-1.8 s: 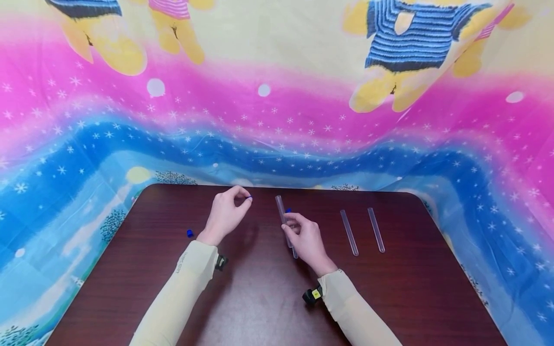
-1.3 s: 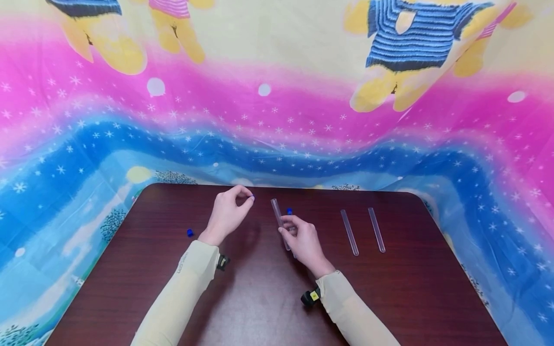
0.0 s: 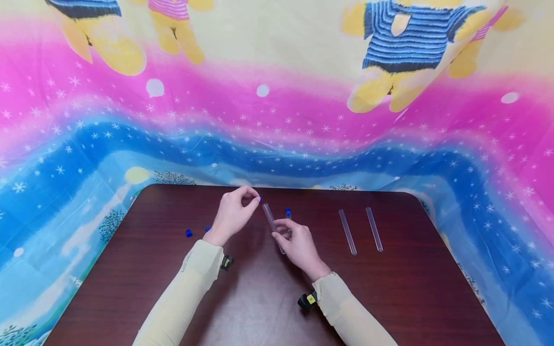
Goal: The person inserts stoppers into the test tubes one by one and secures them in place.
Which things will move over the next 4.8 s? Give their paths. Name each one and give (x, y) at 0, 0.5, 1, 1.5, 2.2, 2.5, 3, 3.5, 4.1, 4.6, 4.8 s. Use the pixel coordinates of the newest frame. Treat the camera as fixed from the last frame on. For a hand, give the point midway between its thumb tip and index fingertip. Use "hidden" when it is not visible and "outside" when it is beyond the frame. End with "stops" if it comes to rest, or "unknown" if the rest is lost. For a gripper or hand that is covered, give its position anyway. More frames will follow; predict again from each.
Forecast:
blue stopper: (259, 199) (261, 201) (263, 202) (264, 203) (264, 202) (266, 201) (264, 197) (268, 196) stops
left hand: (261, 197) (264, 198) (265, 199) (265, 201) (269, 204) (270, 205) (269, 201) (273, 200) stops

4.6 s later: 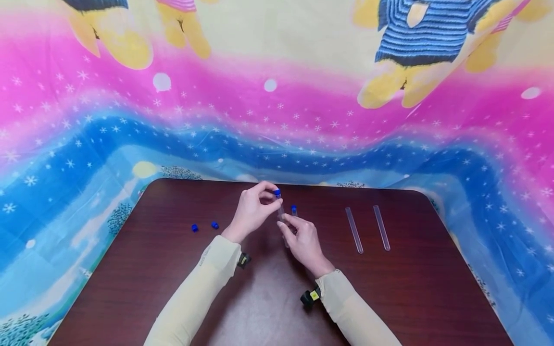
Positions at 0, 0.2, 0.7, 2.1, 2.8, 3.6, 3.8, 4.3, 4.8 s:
clear test tube: (282, 221) (282, 222) (282, 223) (285, 215) (293, 214) (304, 214) (305, 214) (310, 215) (312, 216)
blue stopper: (277, 193) (277, 194) (276, 197) (278, 187) (287, 186) (300, 186) (302, 187) (307, 188) (309, 189)
left hand: (283, 197) (283, 197) (281, 199) (276, 189) (268, 189) (251, 189) (247, 191) (237, 194) (230, 202)
right hand: (280, 220) (279, 221) (279, 222) (284, 213) (292, 211) (303, 210) (305, 210) (309, 211) (312, 211)

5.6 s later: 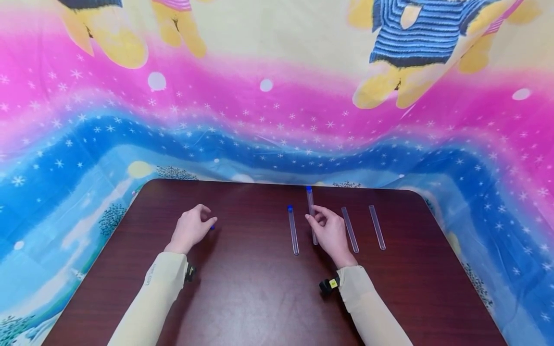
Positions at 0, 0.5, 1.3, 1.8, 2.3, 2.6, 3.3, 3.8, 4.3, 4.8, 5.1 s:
clear test tube: (313, 217) (315, 219) (318, 225) (317, 227) (316, 229) (314, 229) (313, 229) (311, 230) stops
blue stopper: (309, 190) (311, 192) (310, 203) (310, 205) (308, 207) (307, 207) stops
right hand: (312, 211) (315, 213) (318, 217) (316, 217) (315, 218) (314, 219) (313, 223) stops

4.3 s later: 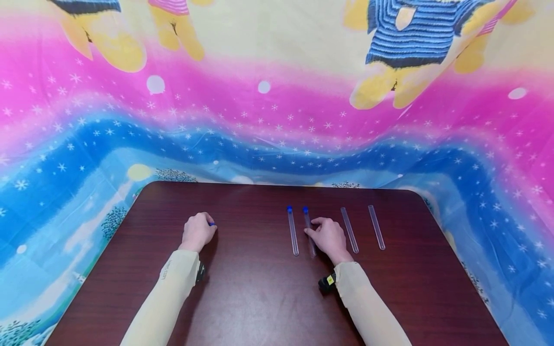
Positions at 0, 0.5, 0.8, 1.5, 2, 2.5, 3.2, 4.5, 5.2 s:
blue stopper: (212, 224) (214, 223) (215, 222) (216, 220) (218, 218) (218, 217) (220, 216) stops
left hand: (215, 226) (217, 224) (218, 221) (220, 219) (221, 218) (222, 216) stops
right hand: (311, 227) (311, 226) (310, 227) (313, 222) (317, 219) (323, 213) (339, 214) (349, 223) (351, 227)

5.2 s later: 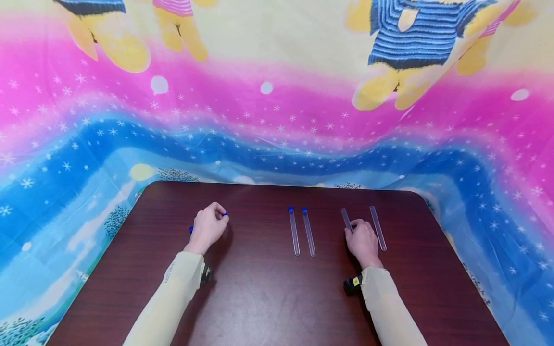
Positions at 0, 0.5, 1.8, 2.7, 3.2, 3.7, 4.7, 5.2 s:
clear test tube: (350, 229) (349, 229) (346, 223) (349, 217) (347, 213) (344, 212) (333, 212) (323, 211)
left hand: (227, 215) (227, 216) (229, 216) (233, 217) (236, 218) (238, 218) (241, 215) (243, 213)
right hand: (353, 227) (352, 226) (349, 220) (350, 216) (349, 212) (343, 210) (333, 211) (327, 211)

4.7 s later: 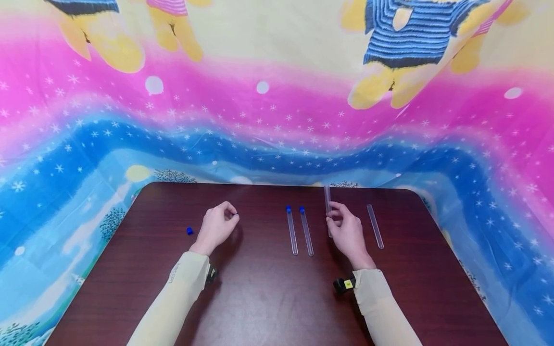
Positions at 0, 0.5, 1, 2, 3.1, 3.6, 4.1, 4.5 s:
clear test tube: (329, 211) (323, 211) (319, 211) (304, 216) (290, 223) (286, 228) (283, 229) (281, 229)
blue stopper: hidden hidden hidden (257, 209) (263, 203) (264, 202) stops
left hand: (238, 215) (240, 213) (245, 212) (260, 210) (265, 203) stops
right hand: (330, 210) (324, 210) (321, 210) (307, 215) (292, 224) (287, 228) (284, 230) (282, 231)

